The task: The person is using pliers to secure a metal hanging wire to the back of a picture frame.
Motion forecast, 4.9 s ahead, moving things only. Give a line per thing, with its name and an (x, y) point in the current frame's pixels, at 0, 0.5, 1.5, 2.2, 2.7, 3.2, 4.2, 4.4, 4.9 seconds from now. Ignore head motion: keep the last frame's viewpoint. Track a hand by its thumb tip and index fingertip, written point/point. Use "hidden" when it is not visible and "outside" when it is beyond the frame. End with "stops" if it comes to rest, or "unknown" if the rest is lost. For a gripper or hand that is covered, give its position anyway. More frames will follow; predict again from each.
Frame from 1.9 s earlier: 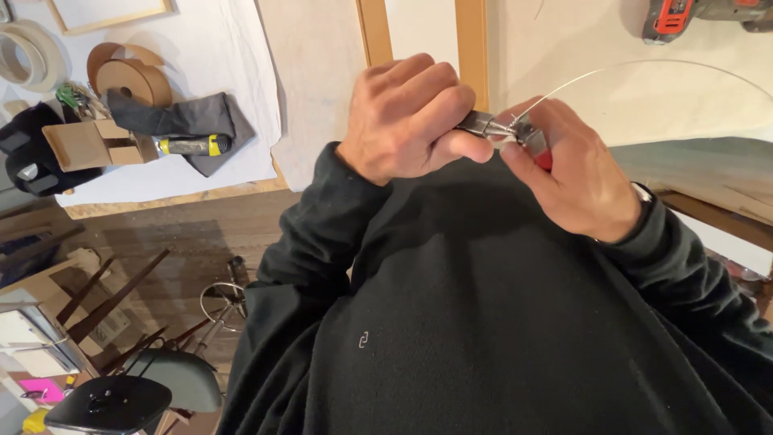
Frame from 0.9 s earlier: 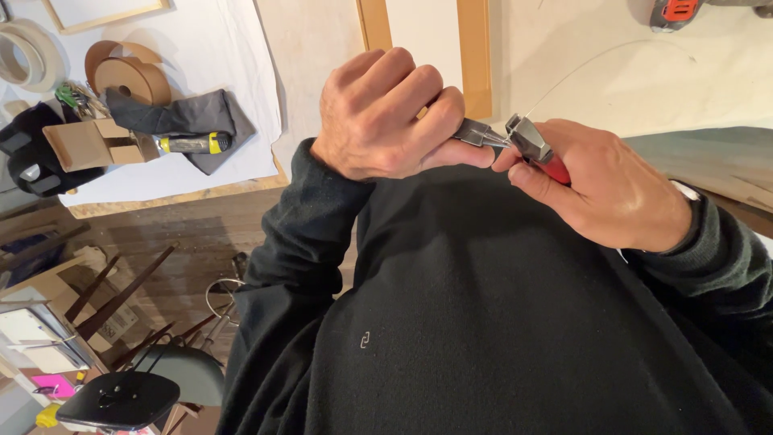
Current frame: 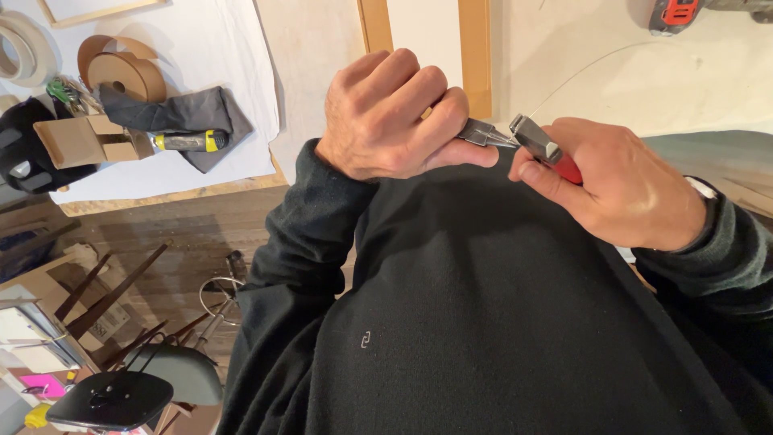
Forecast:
small red-handled needle-nose pliers: (475, 133) (485, 139) (491, 125) (465, 139) (449, 150) (448, 149) (449, 156) stops
large red and black combination pliers: (547, 151) (549, 141) (537, 60) (567, 133) (527, 148) (521, 151) (513, 154) (517, 154) (518, 148)
thin metal hanging wire: (592, 63) (616, 91) (551, 85) (607, 55) (597, 60) (584, 58) (581, 59) (581, 62) (575, 73)
left hand: (505, 152)/(441, 109) (515, 162)/(484, 133) (472, 120)/(493, 166) (508, 168)/(446, 117) (494, 171)/(436, 127) (496, 175)/(436, 126) (488, 183)/(441, 134) (491, 184)/(444, 133) (489, 182)/(449, 134)
right hand: (521, 171)/(531, 173) (520, 148)/(527, 152) (508, 66)/(495, 47) (520, 163)/(508, 155) (504, 172)/(504, 168) (493, 174)/(492, 175) (477, 179)/(475, 182) (478, 175)/(477, 182) (480, 167)/(477, 143)

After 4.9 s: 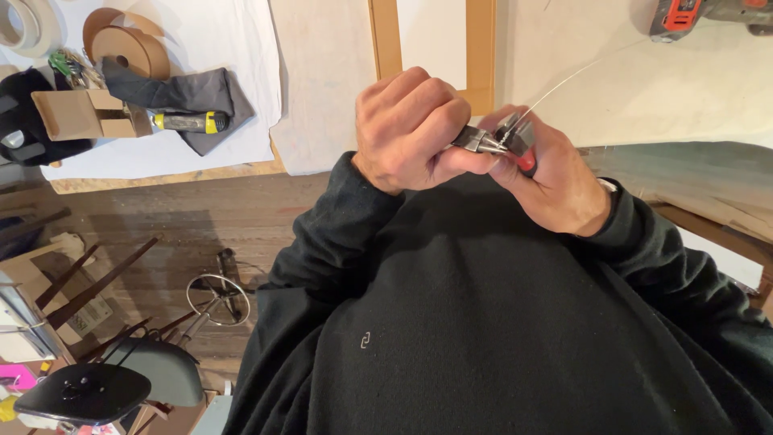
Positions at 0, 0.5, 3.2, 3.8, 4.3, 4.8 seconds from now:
small red-handled needle-nose pliers: (469, 139) (467, 138) (313, 6) (275, 34) stops
large red and black combination pliers: (521, 146) (521, 139) (609, 88) stops
thin metal hanging wire: (586, 68) (614, 58) hidden hidden (370, 111) (374, 97)
left hand: (500, 165)/(460, 121) (492, 160)/(463, 127) (310, 23)/outside (332, 48)/(334, 33) (359, 113)/(362, 119) (342, 105)/(348, 107)

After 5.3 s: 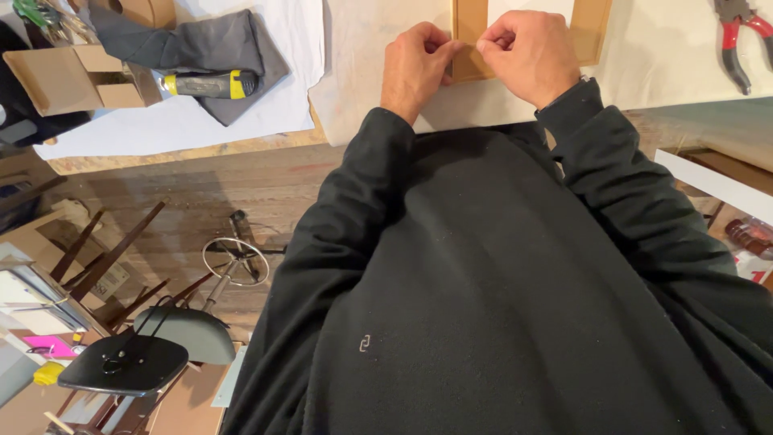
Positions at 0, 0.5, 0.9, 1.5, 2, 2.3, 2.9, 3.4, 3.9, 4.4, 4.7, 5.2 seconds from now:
small red-handled needle-nose pliers: outside outside outside outside outside outside outside outside (551, 55) (613, 68) (616, 72) (623, 69)
thin metal hanging wire: (469, 46) (525, 32) (529, 30) (528, 29) (525, 33) (523, 35) (446, 29) (361, 24) (368, 102) (425, 107) (437, 104) (444, 101)
left hand: (458, 47)/(449, 54) (456, 49)/(449, 54) (455, 51)/(449, 57) (456, 51)/(449, 56) (457, 45)/(451, 54) (463, 35)/(471, 28) (347, 75)/(352, 72) (349, 67)/(352, 63) (528, 67)/(540, 65) (615, 59)/(632, 68) (632, 61)/(653, 64) (644, 56)/(657, 63)
right hand: (490, 44)/(493, 45) (605, 39)/(604, 42) (615, 35)/(612, 39) (608, 36)/(611, 43) (620, 23)/(622, 31) (555, 29)/(556, 23) outside outside (562, 74)/(538, 92) (609, 86)/(612, 67) (615, 88)/(621, 69) (629, 88)/(623, 72)

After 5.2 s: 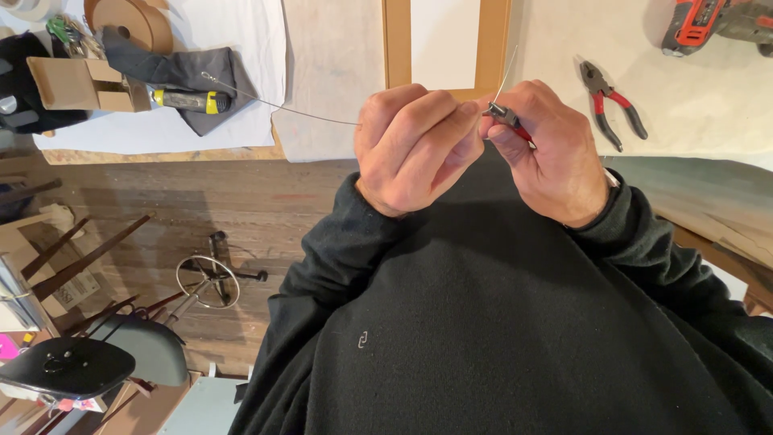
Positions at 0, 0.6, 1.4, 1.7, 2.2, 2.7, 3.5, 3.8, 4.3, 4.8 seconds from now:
small red-handled needle-nose pliers: (511, 120) (515, 119) (516, 131) (513, 133) (532, 113) (533, 109) (536, 138) (530, 134) stops
thin metal hanging wire: (338, 121) (504, 92) hidden hidden (475, 57) (492, 108) (516, 155) (431, 59) (407, 46) (349, 51)
left hand: (479, 103)/(473, 107) (488, 106)/(481, 98) (475, 102)/(485, 101) (478, 98)/(483, 95) (478, 93)/(482, 89) (486, 126)/(479, 82) (523, 117)/(526, 119) (521, 113)/(524, 118) (513, 140)/(504, 146) (513, 107)/(525, 97)
right hand: (482, 128)/(478, 115) (490, 125)/(503, 116) (507, 141)/(521, 137) (506, 142)/(517, 137) (504, 118)/(511, 124) (508, 117)/(513, 134) (537, 160)/(534, 179) (536, 159)/(498, 160) (513, 151)/(513, 159) (552, 157)/(517, 187)

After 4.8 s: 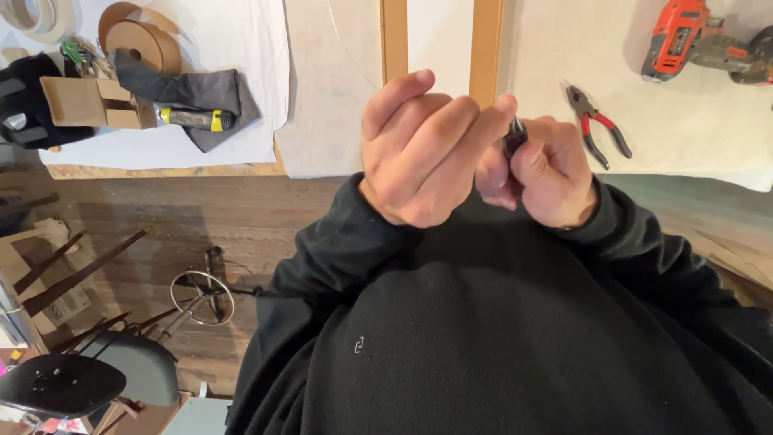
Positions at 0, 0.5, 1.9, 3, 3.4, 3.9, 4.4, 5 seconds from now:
small red-handled needle-nose pliers: (516, 138) (506, 126) (504, 129) (504, 125) (510, 137) (510, 135) (511, 128) (502, 125)
thin metal hanging wire: (344, 54) (480, 119) (343, 65) (449, 118) (486, 137) (365, 85) (344, 65) (457, 120)
left hand: (498, 108)/(508, 98) (468, 113)/(473, 109) (474, 109)/(473, 107) (470, 106)/(485, 91) (479, 144)/(480, 126) (477, 114)/(483, 112) (495, 94)/(491, 86) (469, 138)/(472, 90)
right hand: (535, 155)/(505, 186) (506, 128)/(512, 166) (505, 127)/(508, 166) (510, 125)/(507, 168) (515, 140)/(515, 179) (522, 137)/(506, 176) (529, 126)/(498, 172) (506, 121)/(504, 172)

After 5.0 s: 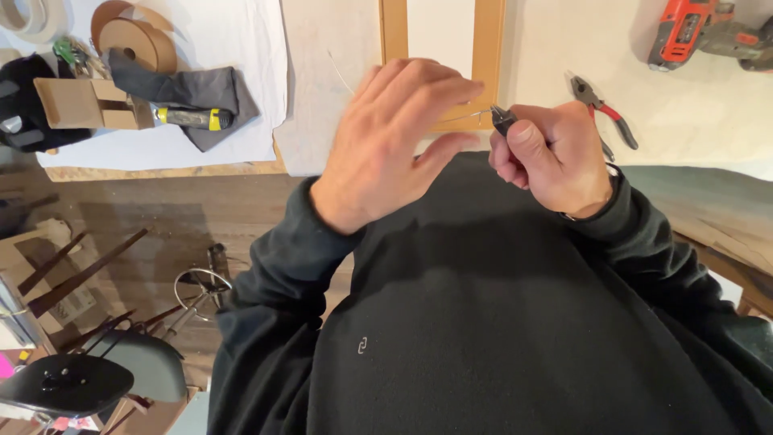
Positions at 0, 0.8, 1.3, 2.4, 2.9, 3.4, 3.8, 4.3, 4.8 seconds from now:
small red-handled needle-nose pliers: (505, 122) (505, 123) (512, 122) (505, 125) (509, 133) (522, 143) (599, 112) (641, 146) (643, 124)
thin metal hanging wire: (459, 117) (490, 110) (356, 80) (367, 79) (489, 123) (515, 135) (537, 146) (462, 86) (548, 80)
left hand: (471, 136)/(474, 88) (481, 115)/(474, 118) (480, 101)/(491, 85) (500, 124)/(476, 121) (495, 133)/(468, 135) (503, 143)/(481, 143) (536, 149)/(512, 143) (582, 148)/(566, 147) (638, 141)/(637, 144)
right hand: (509, 119)/(507, 170) (513, 129)/(504, 167) (523, 124)/(506, 170) (483, 134)/(487, 131) (481, 150)/(486, 141) (496, 155)/(517, 151) (564, 139)/(547, 135) (578, 153)/(602, 157) (617, 144)/(621, 150)

